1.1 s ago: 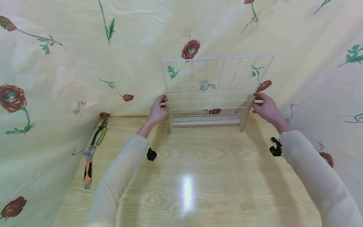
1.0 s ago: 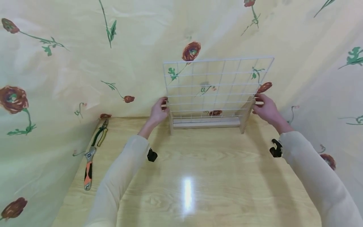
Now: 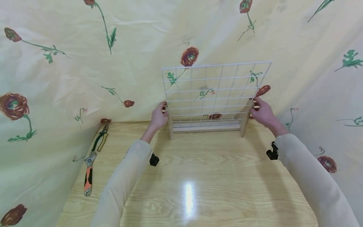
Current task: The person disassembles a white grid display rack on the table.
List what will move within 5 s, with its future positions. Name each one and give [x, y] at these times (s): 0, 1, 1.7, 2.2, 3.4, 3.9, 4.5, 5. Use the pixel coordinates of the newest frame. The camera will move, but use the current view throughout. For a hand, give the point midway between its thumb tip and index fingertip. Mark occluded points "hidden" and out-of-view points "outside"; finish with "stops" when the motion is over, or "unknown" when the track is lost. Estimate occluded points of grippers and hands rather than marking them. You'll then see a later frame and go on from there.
white wire grid panel: [210, 98] [210, 100] [209, 102] [209, 104] [209, 107] [208, 108] stops
wooden rack base: [206, 127] [206, 129] [206, 130] [206, 132] [205, 135] [205, 136] stops
left hand: [173, 108] [172, 112] [172, 116] [171, 118] [170, 122] [170, 123] [169, 124] [169, 126]
right hand: [256, 104] [255, 105] [255, 106] [254, 107] [254, 109] stops

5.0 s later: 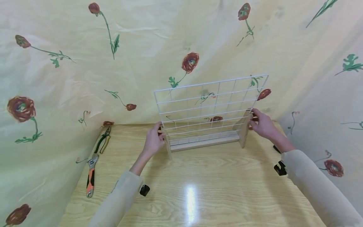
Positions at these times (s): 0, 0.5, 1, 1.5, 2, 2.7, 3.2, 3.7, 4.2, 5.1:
white wire grid panel: [208, 114] [207, 116] [207, 117] [206, 118] [205, 118] [204, 119] [204, 121] [203, 122] [202, 123] [199, 125]
wooden rack base: [205, 142] [205, 143] [205, 144] [205, 145] [204, 146] [203, 147] [203, 149] [202, 150] [201, 151] [199, 154]
left hand: [170, 130] [170, 132] [169, 133] [168, 134] [167, 135] [165, 137] [164, 139] [163, 142] [162, 143] [160, 147]
right hand: [254, 116] [255, 116] [254, 117] [253, 117] [252, 118] [252, 119] [251, 120] [251, 121] [250, 122] [246, 123]

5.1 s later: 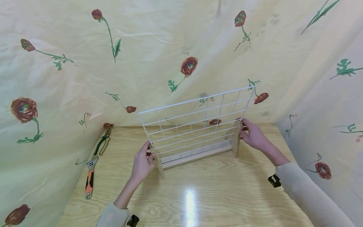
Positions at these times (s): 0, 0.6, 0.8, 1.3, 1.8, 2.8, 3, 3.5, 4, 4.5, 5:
white wire grid panel: [197, 127] [195, 129] [195, 130] [194, 131] [192, 132] [189, 134] [189, 134] [186, 136] [184, 138] stops
wooden rack base: [197, 156] [196, 158] [195, 158] [194, 159] [193, 160] [191, 162] [191, 162] [190, 163] [187, 165] stops
left hand: [159, 149] [158, 151] [157, 153] [155, 154] [154, 156] [152, 159] [152, 160] [150, 161] [147, 163] [145, 164] [144, 164]
right hand: [244, 126] [242, 128] [242, 128] [240, 128] [240, 129] [237, 131] [237, 131] [235, 132] [233, 133] [228, 133] [191, 142]

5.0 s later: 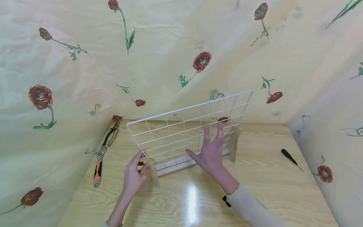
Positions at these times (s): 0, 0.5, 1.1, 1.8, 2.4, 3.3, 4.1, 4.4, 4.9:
white wire grid panel: [192, 134] [192, 133] [192, 132] [193, 127] [193, 113] [208, 96] [259, 108] [258, 124] [253, 133]
right hand: [200, 139] [197, 134] [198, 132] [199, 128] [201, 117] [216, 100] [269, 116] [262, 129] [256, 138]

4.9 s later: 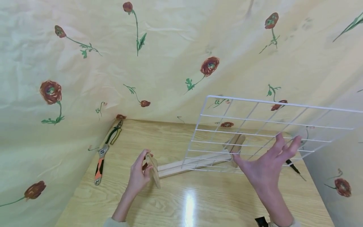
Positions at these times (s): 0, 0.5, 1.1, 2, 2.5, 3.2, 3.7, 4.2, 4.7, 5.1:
white wire grid panel: [259, 139] [258, 141] [256, 143] [255, 144] [254, 144] [251, 143] stops
wooden rack base: [195, 163] [195, 163] [195, 163] [193, 162] [191, 159] [188, 157] [186, 155] [183, 155] [182, 154] [180, 154]
left hand: [159, 159] [158, 159] [158, 160] [157, 161] [155, 161] [155, 163] [154, 164] stops
right hand: [262, 144] [260, 145] [259, 148] [257, 148] [255, 148] [252, 147] stops

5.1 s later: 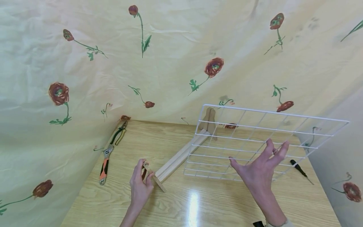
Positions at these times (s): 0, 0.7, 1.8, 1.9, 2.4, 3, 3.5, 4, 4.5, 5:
wooden rack base: [184, 154] [182, 154] [179, 154] [179, 154] [178, 154] [176, 154] [174, 154] [172, 154] [171, 153] [170, 153]
left hand: [157, 167] [156, 167] [155, 170] [155, 169] [154, 171] [153, 172] stops

